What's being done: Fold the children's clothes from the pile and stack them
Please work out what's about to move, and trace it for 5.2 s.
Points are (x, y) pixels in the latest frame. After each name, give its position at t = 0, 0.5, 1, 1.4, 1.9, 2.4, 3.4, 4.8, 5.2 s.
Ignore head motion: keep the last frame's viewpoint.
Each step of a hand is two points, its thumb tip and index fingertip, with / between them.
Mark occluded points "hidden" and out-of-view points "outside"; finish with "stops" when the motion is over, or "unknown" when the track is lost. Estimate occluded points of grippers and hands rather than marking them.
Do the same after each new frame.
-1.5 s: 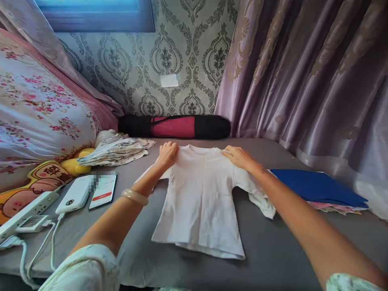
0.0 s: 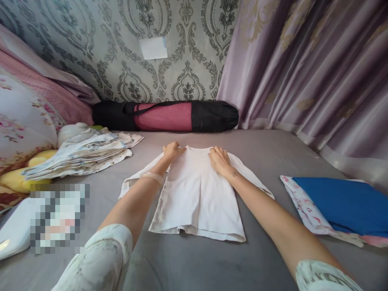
left hand: (185, 148)/(180, 148) (178, 147)/(180, 145) (219, 162)/(225, 159) (225, 164)/(225, 158) (225, 164)/(225, 157) (229, 165)/(226, 156) (228, 169)/(226, 157) (149, 186)/(149, 175) (130, 188)/(124, 187)
right hand: (210, 153)/(210, 152) (205, 155)/(207, 148) (258, 186)/(261, 188) (279, 189)/(265, 181) (267, 192)/(269, 189) (285, 168)/(285, 166) (228, 161)/(229, 156) (214, 159)/(219, 151) (215, 158)/(219, 150)

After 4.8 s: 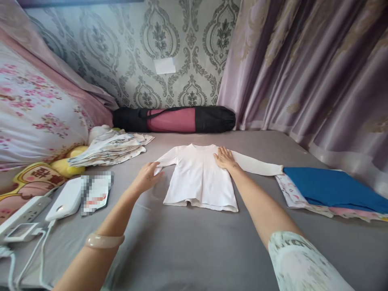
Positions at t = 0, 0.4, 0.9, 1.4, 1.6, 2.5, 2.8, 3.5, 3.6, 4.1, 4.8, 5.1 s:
left hand: (163, 172)/(162, 164) (147, 174)/(141, 174) (145, 170)/(145, 169) (132, 173)/(139, 169) (130, 166)/(130, 164) (133, 161)/(131, 159) (171, 154)/(171, 149) (151, 158)/(149, 154) (145, 159)/(145, 154) (171, 152)/(172, 146) (189, 152)/(189, 146) (171, 161)/(170, 158)
right hand: (215, 154)/(219, 148) (215, 153)/(219, 148) (183, 154)/(185, 149) (180, 158)/(182, 152) (183, 152)/(183, 150) (180, 154)/(183, 148) (181, 154)/(183, 148) (182, 154)/(183, 148) (182, 154)/(183, 148) (197, 150)/(201, 145) (210, 149)/(212, 143) (227, 158)/(224, 156)

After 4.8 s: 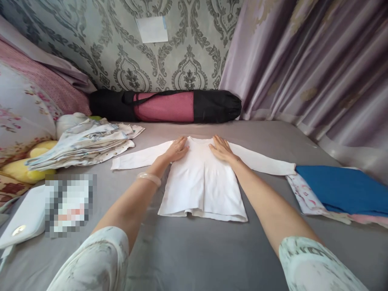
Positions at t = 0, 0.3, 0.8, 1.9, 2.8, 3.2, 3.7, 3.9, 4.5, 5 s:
left hand: (187, 147)/(186, 139) (166, 160)/(164, 156) (170, 203)/(162, 196) (170, 214)/(169, 196) (153, 208)/(164, 200) (155, 219)/(160, 215) (166, 164)/(169, 162) (166, 162)/(170, 162) (161, 156)/(166, 156) (189, 168)/(189, 160)
right hand: (211, 144)/(214, 136) (232, 156)/(229, 152) (240, 213)/(239, 200) (237, 208)/(237, 197) (253, 215)/(238, 209) (256, 221)/(242, 221) (190, 181)/(181, 174) (171, 187)/(170, 173) (162, 202)/(165, 182) (197, 168)/(198, 157)

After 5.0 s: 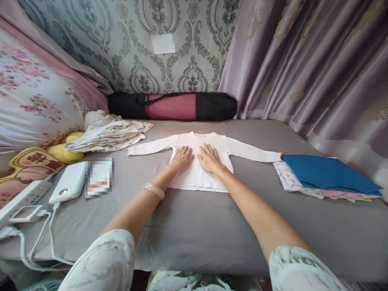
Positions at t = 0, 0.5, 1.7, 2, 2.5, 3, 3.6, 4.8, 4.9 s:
left hand: (192, 155)/(192, 149) (184, 169)/(184, 159) (240, 187)/(238, 191) (239, 192)/(239, 195) (209, 163)/(209, 157) (207, 166)/(189, 156) (206, 165)/(189, 155) (179, 189)/(181, 187) (180, 188)/(180, 189)
right hand: (198, 155)/(199, 147) (192, 186)/(191, 172) (234, 154)/(229, 155) (234, 152)/(231, 154) (216, 159)/(213, 153) (209, 148)/(214, 142) (211, 154)/(215, 146) (235, 194)/(231, 195) (235, 192)/(231, 195)

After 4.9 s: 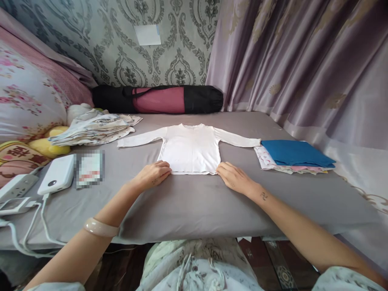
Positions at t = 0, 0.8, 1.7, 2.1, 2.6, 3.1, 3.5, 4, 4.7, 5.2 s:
white long-sleeved child's shirt: (191, 148) (191, 138) (189, 148) (191, 149) stops
left hand: (171, 172)/(171, 175) (169, 149)/(164, 150) (188, 157)/(187, 147) (192, 157)/(187, 149) (202, 153)/(198, 146) unknown

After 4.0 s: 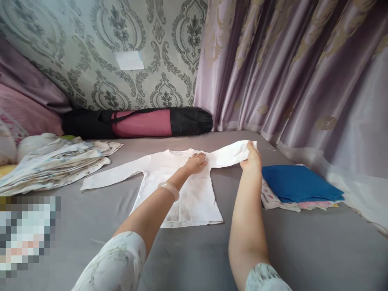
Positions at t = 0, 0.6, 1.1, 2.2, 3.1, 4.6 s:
left hand: (205, 163)/(206, 157) (210, 166)/(207, 154) (197, 156)/(194, 151) unknown
right hand: (249, 141)/(247, 141) (225, 132)/(221, 132) (208, 134)/(207, 135) (199, 154)/(200, 149) (195, 156)/(202, 150) (172, 162)/(178, 155)

